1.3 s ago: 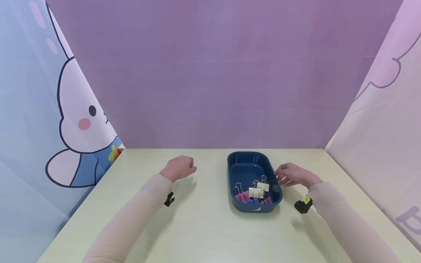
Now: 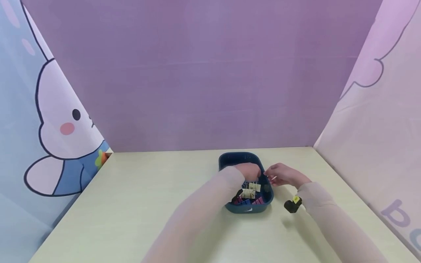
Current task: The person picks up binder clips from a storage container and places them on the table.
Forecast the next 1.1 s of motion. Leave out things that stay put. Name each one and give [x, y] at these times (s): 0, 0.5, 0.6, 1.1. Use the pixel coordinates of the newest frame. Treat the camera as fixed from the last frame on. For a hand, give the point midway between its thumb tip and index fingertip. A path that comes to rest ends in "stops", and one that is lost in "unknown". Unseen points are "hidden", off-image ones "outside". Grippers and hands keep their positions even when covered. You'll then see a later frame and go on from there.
small yellow binder clip: [255, 187] [256, 186] [256, 179] [217, 142]
left hand: [256, 181] [255, 178] [254, 172] [216, 134]

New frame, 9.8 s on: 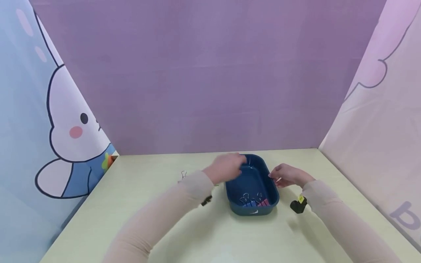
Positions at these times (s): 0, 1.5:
blue binder clip: [250, 205] [192, 142]
left hand: [240, 168] [190, 134]

